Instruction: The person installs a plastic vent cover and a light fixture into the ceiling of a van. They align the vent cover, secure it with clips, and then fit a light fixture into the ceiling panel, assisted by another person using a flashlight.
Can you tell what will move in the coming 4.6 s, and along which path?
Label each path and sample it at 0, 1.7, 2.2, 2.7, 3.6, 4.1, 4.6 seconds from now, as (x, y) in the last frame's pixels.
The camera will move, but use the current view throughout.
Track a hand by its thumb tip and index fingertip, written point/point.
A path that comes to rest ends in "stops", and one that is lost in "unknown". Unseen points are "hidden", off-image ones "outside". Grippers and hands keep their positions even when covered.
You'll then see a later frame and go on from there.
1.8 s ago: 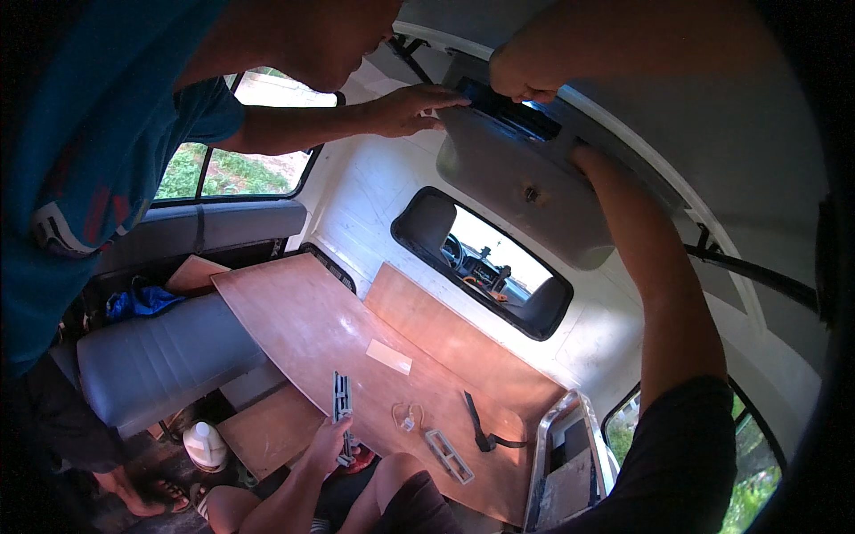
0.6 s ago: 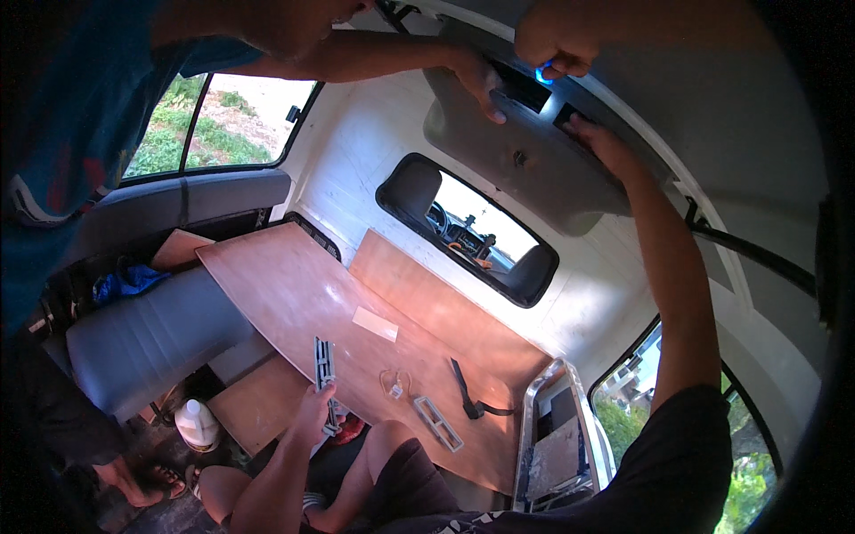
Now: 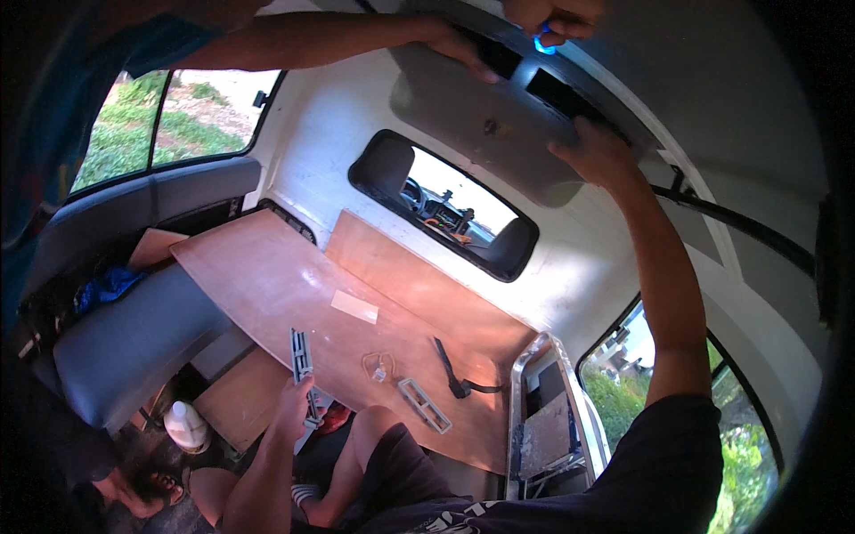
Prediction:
gray louvered vent grille: (303, 372) (295, 363) (294, 365) (292, 362) (283, 364) (272, 365) (265, 371)
left hand: (308, 373)/(310, 380) (302, 363)/(306, 374) (300, 364)/(303, 374) (301, 370)/(303, 380) (299, 367)/(303, 374) (319, 364)/(322, 370) (318, 357)/(319, 364)

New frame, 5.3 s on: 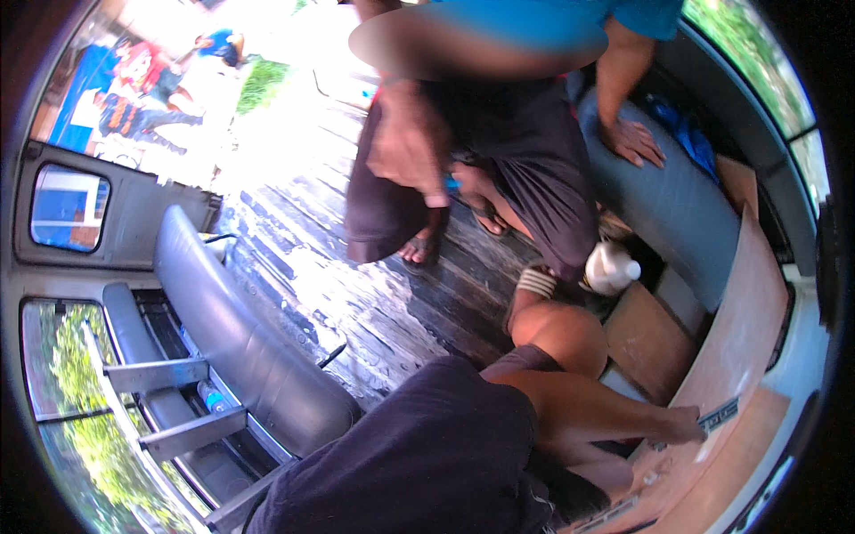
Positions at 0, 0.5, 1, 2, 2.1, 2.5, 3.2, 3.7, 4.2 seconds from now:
gray louvered vent grille: (711, 421) (710, 420) (707, 419) (660, 364) (659, 365) (671, 399) (697, 236) stops
gray two-slot vent frame: (608, 515) (608, 515) (608, 515) (599, 493) (600, 492) (602, 504) (629, 515) (636, 430) (636, 397)
left hand: (697, 440)/(693, 425) (698, 433)/(690, 421) (686, 432)/(678, 433) (680, 364)/(662, 392) (679, 365)/(662, 394) (686, 397)/(672, 420) (698, 382)/(689, 402) (674, 428)/(674, 415) (694, 361)/(669, 381)

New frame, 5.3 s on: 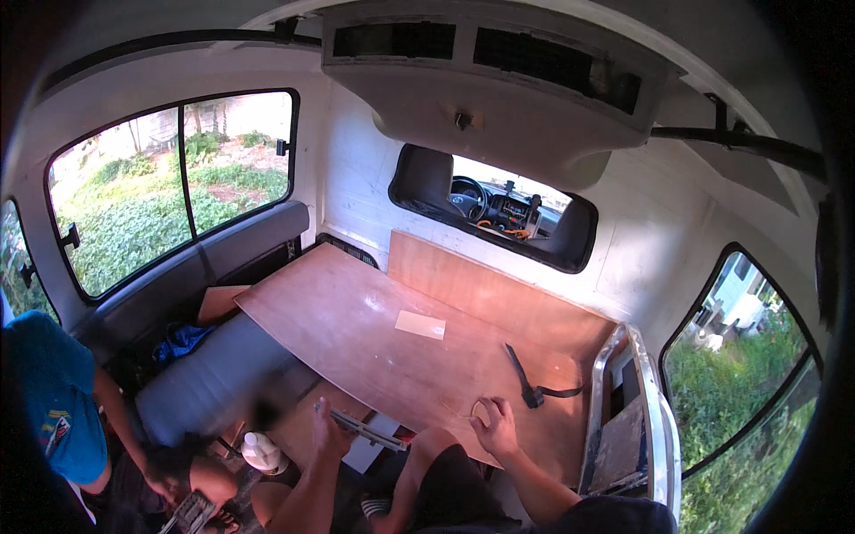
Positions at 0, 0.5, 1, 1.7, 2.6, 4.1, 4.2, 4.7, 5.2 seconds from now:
gray two-slot vent frame: (366, 430) (465, 308) (550, 60) (544, 58) (548, 59) (542, 66) (541, 67) stops
small connector with orange wires: (480, 414) (498, 445) stops
left hand: (322, 397)/(332, 402) (388, 260)/(405, 256) (470, 56)/(475, 29) (471, 64)/(476, 22) (471, 72)/(471, 8) (457, 23)/(430, 14) (460, 15)/(429, 15) (465, 21)/(437, 36) (458, 44)/(449, 39)
right hand: (469, 425)/(477, 403) (531, 356)/(532, 338) (630, 125)/(637, 95) (623, 119)/(625, 93) (625, 130)/(626, 93) (616, 74)/(630, 76) (615, 75)/(630, 79) (616, 70)/(639, 77) (616, 61)/(626, 69)

